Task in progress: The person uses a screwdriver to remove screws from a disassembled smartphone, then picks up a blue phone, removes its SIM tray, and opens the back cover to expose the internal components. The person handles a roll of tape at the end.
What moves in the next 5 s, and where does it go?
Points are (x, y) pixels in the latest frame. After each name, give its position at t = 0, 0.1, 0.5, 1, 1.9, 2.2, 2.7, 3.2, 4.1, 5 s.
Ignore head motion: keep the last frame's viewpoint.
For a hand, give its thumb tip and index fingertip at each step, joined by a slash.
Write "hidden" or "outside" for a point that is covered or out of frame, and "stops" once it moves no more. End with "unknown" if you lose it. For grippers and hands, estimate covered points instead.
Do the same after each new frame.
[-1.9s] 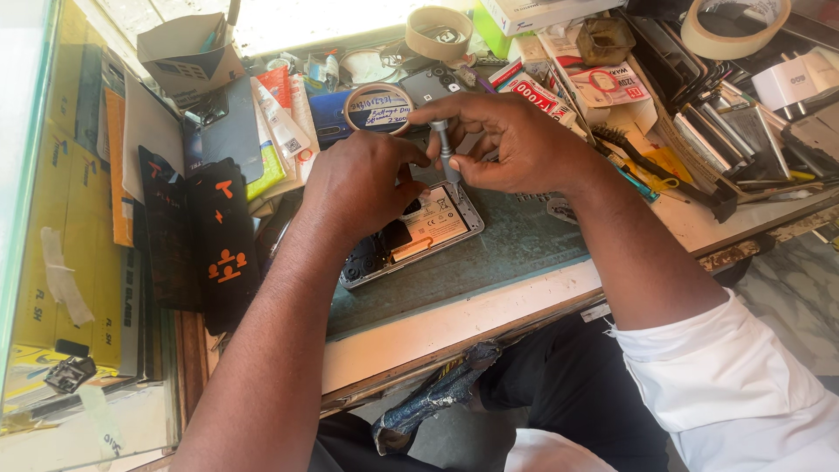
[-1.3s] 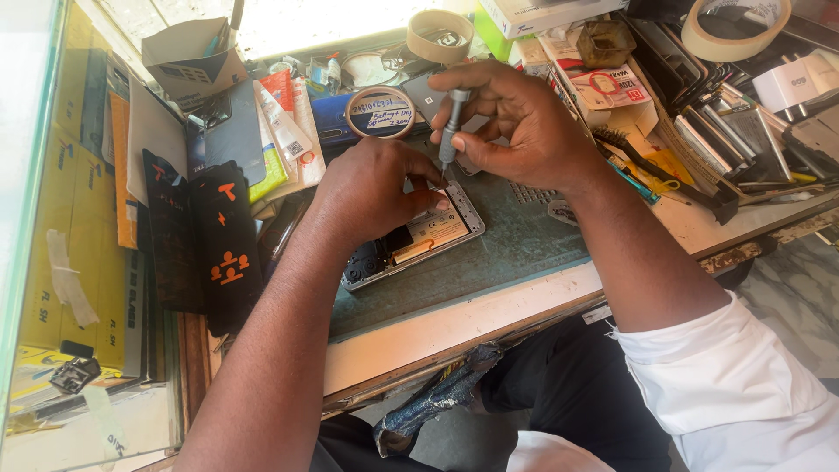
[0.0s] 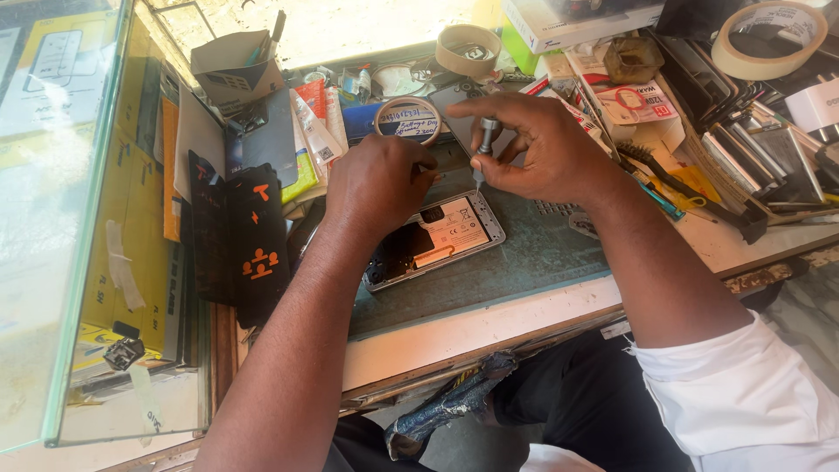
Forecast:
blue smartphone: hidden hidden hidden hidden hidden hidden hidden hidden outside (33, 124)
left hand: (430, 174)/(428, 169) (432, 178)/(429, 170) (430, 175)/(430, 167) (425, 167)/(421, 158) (410, 95)/(355, 40) (297, 44)/(196, 12) (171, 91)/(179, 42) (195, 68)/(190, 27) (244, 35)/(216, 19) (146, 40)/outside
right hand: (478, 162)/(450, 108) (477, 165)/(450, 112) (473, 167)/(445, 117) (477, 184)/(446, 129) (496, 169)/(452, 120) (479, 167)/(456, 120) (484, 159)/(450, 112) (480, 161)/(447, 114) (496, 159)/(447, 111) (460, 173)/(455, 107)

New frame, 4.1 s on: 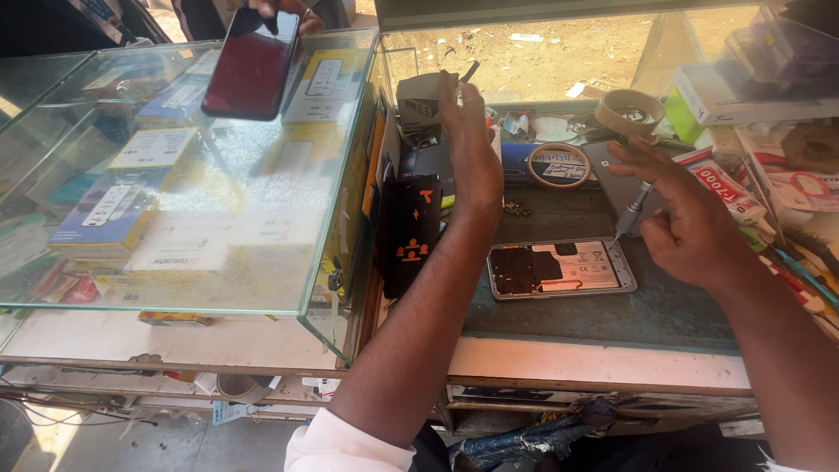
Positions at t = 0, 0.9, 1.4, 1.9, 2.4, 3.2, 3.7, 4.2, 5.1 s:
grey precision screwdriver: (633, 210) (635, 208) (640, 203) (639, 205) (640, 204) (640, 212) (638, 208) (649, 182) (646, 167)
blue smartphone: (252, 64) (311, 124) (255, 53) (316, 61) (336, 84) (398, 86) (431, 142) (433, 144) (443, 157)
left hand: (467, 85)/(439, 68) (405, 82)/outside (336, 6)/(363, 46) (355, 14)/(424, 48) (383, 49)/(412, 96) (392, 141)/(409, 36) (419, 185)/(446, 123) (414, 188)/(441, 127) (425, 201)/(445, 137)
right hand: (649, 220)/(613, 168) (608, 224)/(620, 165) (611, 220)/(620, 162) (611, 222)/(624, 163) (613, 219)/(624, 163) (626, 219)/(612, 165) (617, 222)/(614, 146) (616, 186)/(621, 132) (616, 136)/(631, 131)

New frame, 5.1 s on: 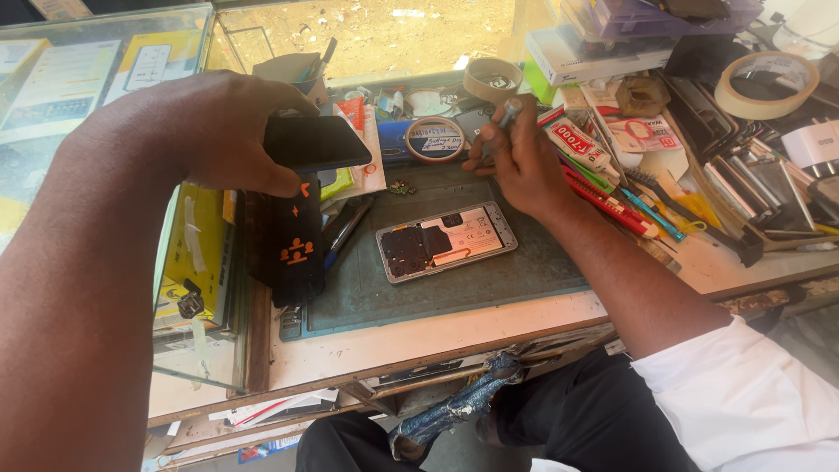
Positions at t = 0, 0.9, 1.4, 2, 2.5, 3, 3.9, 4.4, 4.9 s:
grey precision screwdriver: (499, 128) (509, 175) (511, 179) (513, 176) (515, 174) (511, 177) stops
blue smartphone: (309, 143) (295, 140) (294, 142) (298, 143) (308, 134) (308, 138) (307, 139) (306, 139) (253, 106)
left hand: (293, 194)/(305, 121) (278, 188)/(289, 101) (281, 190)/(294, 105) (284, 192)/(300, 108) (295, 186)/(318, 105) (292, 192)/(314, 112) (283, 191)/(307, 115) (286, 192)/(309, 117) (271, 78)/(304, 148)
right hand: (467, 102)/(481, 95) (490, 175)/(493, 143) (492, 180)/(478, 148) (504, 185)/(483, 144) (508, 186)/(482, 132) (523, 187)/(479, 135) (498, 186)/(477, 138) (507, 186)/(482, 142) (530, 186)/(480, 137)

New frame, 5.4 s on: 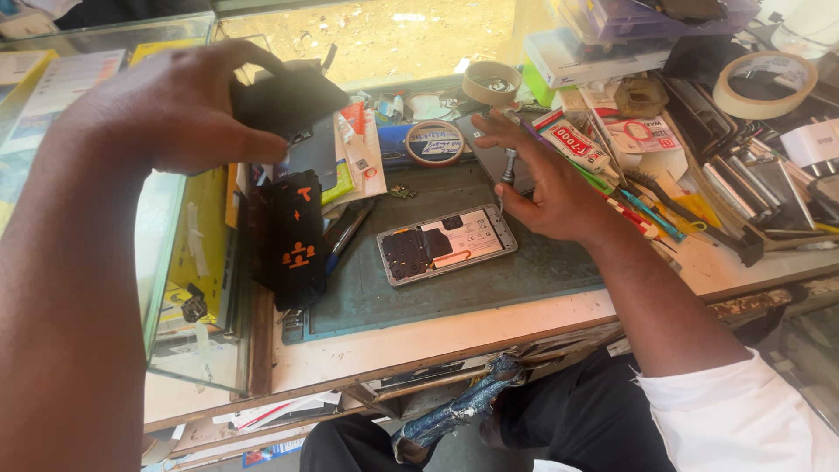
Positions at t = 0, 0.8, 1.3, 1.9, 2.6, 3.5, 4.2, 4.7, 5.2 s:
grey precision screwdriver: (507, 177) (503, 181) (505, 180) (506, 179) (508, 174) (488, 146) (510, 135) (529, 185) (522, 187)
blue smartphone: (282, 102) (275, 132) (276, 138) (276, 139) (280, 139) (285, 145) (285, 147) (282, 146) (288, 149)
left hand: (272, 148)/(254, 85) (257, 181)/(257, 106) (254, 186)/(257, 106) (253, 184)/(258, 104) (255, 186)/(265, 103) (266, 192)/(281, 123) (265, 193)/(279, 118) (255, 190)/(270, 119) (263, 195)/(275, 118)
right hand: (505, 191)/(481, 126) (525, 186)/(475, 139) (524, 191)/(476, 148) (491, 201)/(484, 144) (512, 187)/(485, 127) (455, 149)/(472, 116) (488, 128)/(496, 117) (512, 191)/(516, 138) (504, 194)/(504, 151)

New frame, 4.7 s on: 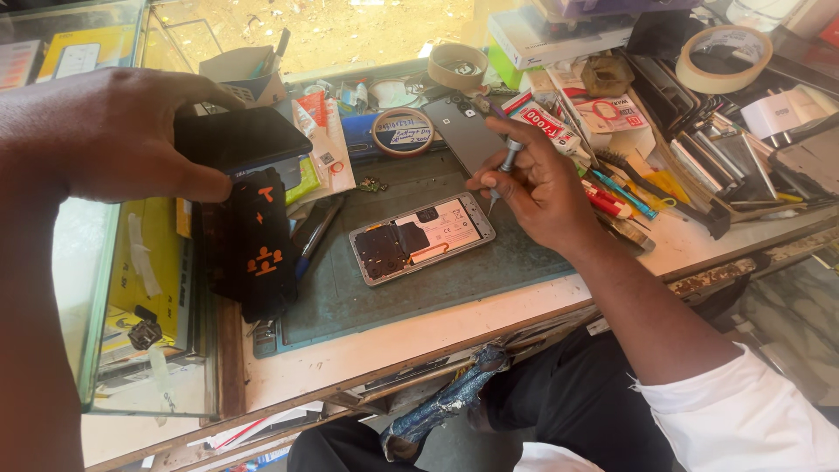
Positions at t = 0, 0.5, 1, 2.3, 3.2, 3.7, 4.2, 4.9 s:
grey precision screwdriver: (505, 170) (498, 173) (498, 180) (500, 180) (500, 179) (499, 173) (500, 154) (455, 112)
left hand: (211, 192)/(221, 112) (220, 197)/(227, 110) (232, 196)/(240, 118) (225, 196)/(229, 109) (224, 195)/(227, 106) (225, 196)/(230, 112) (225, 191)/(225, 105) (228, 189)/(235, 110)
right hand: (489, 177)/(490, 122) (480, 181)/(478, 136) (489, 189)/(471, 146) (496, 189)/(482, 147) (494, 185)/(483, 136) (489, 189)/(495, 114) (490, 165)/(499, 89) (432, 109)/(433, 81)

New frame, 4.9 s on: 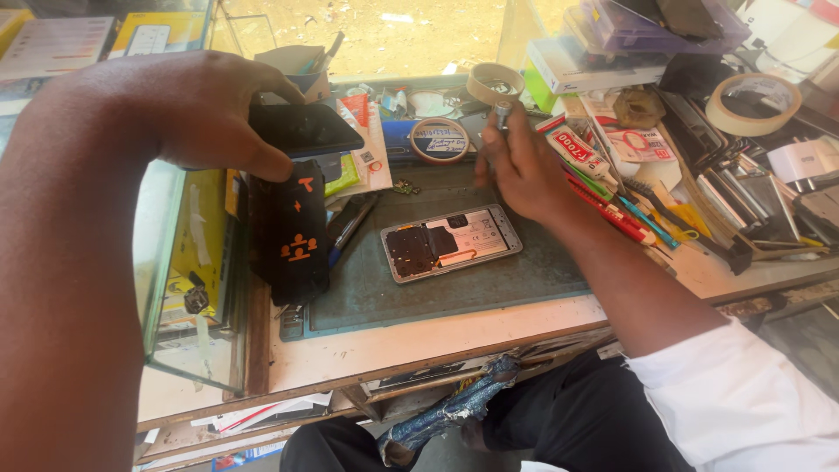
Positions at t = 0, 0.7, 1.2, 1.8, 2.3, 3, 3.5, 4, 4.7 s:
grey precision screwdriver: (498, 127) (477, 213) (549, 175) (571, 168) (548, 218) (567, 210) (581, 205) stops
blue smartphone: (299, 131) (298, 134) (319, 130) (508, 260) (478, 233) (530, 274) (547, 254) (543, 251) (546, 320)
disassembled smartphone with exposed battery: (451, 243) (440, 206) (452, 202) stops
left hand: (279, 176)/(292, 103) (275, 179)/(287, 95) (298, 185)/(327, 102) (494, 301)/(506, 224) (476, 283)/(482, 219) (499, 323)/(530, 221) (492, 272)/(502, 231) (487, 253)/(474, 182) (520, 331)/(523, 263)
right hand: (477, 122)/(480, 97) (461, 232)/(458, 196) (526, 164)/(532, 154) (550, 145)/(561, 149) (535, 228)/(559, 205) (580, 293)/(565, 236) (567, 255)/(565, 237) (574, 261)/(583, 223) (569, 315)/(587, 299)

